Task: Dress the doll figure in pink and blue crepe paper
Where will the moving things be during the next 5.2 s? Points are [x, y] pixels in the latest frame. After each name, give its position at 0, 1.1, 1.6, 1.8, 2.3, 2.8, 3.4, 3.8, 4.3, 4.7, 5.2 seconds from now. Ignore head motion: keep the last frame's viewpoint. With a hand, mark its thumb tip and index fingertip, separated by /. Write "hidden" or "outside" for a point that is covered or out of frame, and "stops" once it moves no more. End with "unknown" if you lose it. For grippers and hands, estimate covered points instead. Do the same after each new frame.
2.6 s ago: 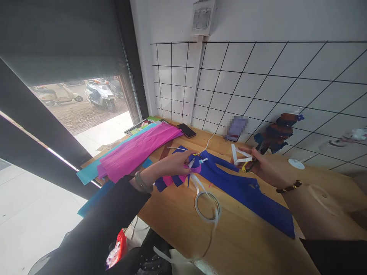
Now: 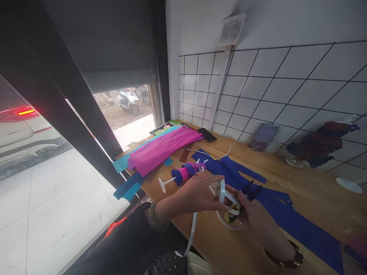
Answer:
doll figure in pink and blue crepe paper: [185, 173] [185, 173] [185, 173] [185, 173] [189, 170] [204, 168] [210, 170] [214, 170] [217, 175] [216, 177] [214, 178]
black and yellow snips: [243, 200] hidden [256, 230] [254, 225] [251, 215] [244, 197] [233, 203] [253, 197] [251, 194] stops
left hand: [228, 212]/[224, 176] [100, 226]/[84, 218] [125, 170]/[125, 168] [184, 157]/[182, 151] [205, 167]/[203, 155] [215, 169]/[220, 149] [221, 168]/[229, 142] [233, 171]/[246, 146] [239, 175]/[251, 151] [237, 176]/[250, 156] [235, 177]/[249, 160]

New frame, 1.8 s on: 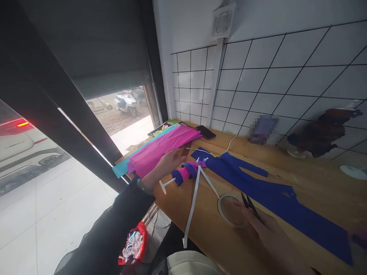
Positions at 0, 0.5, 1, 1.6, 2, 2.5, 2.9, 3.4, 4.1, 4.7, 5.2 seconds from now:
doll figure in pink and blue crepe paper: [185, 173] [190, 170] [204, 167] [209, 169] [213, 169] [216, 174] [215, 176] [214, 177] [214, 178] [214, 178] [208, 175]
black and yellow snips: [258, 222] [255, 212] [246, 194] [235, 201] [255, 194] [253, 191] [252, 191] [252, 191] [251, 193] [248, 191] [250, 196]
left hand: [183, 157]/[181, 150] [205, 165]/[202, 153] [214, 167]/[218, 147] [221, 166]/[227, 138] [232, 168]/[245, 142] [238, 172]/[250, 146] [236, 173]/[249, 151] [235, 175]/[248, 156] [235, 176]/[248, 157] [234, 177]/[244, 158] [225, 170]/[236, 154]

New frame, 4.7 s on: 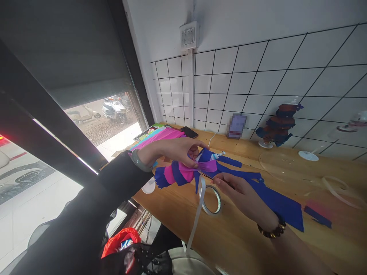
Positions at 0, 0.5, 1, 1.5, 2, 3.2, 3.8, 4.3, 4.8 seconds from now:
doll figure in pink and blue crepe paper: [183, 170] [179, 169] [180, 169] [179, 169] [179, 170] [175, 170] [174, 177] [175, 179] [174, 181]
black and yellow snips: [213, 179] [215, 183] [209, 178] [210, 178] [209, 178] [213, 180] [206, 189] [209, 179] [203, 180]
roll of white double-sided tape: [210, 200] [209, 197] [208, 199] [208, 200] [208, 199] [206, 197] [199, 200] stops
left hand: [199, 167]/[210, 151] [193, 163]/[204, 149] [195, 165]/[205, 151] [195, 165]/[204, 150] [196, 166]/[204, 151] [187, 162]/[195, 150] [184, 169]/[192, 155] [186, 169]/[186, 159] [185, 170]/[187, 174]
right hand: [215, 178]/[215, 189] [214, 181]/[216, 191] [207, 178]/[212, 189] [210, 178]/[213, 189] [208, 177]/[212, 187] [212, 178]/[212, 187] [193, 192]/[202, 193] [197, 180]/[202, 179] [190, 180]/[193, 185]

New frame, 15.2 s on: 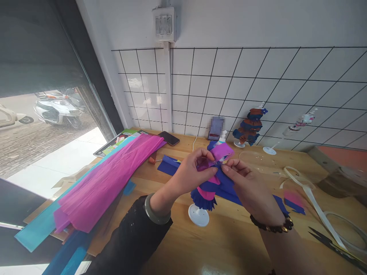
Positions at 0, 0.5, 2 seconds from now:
left hand: [219, 171]/[213, 163] [217, 170]/[213, 163] [210, 171]/[215, 163]
right hand: [222, 166]/[226, 168] [220, 165]/[225, 167] [224, 167]/[224, 161]

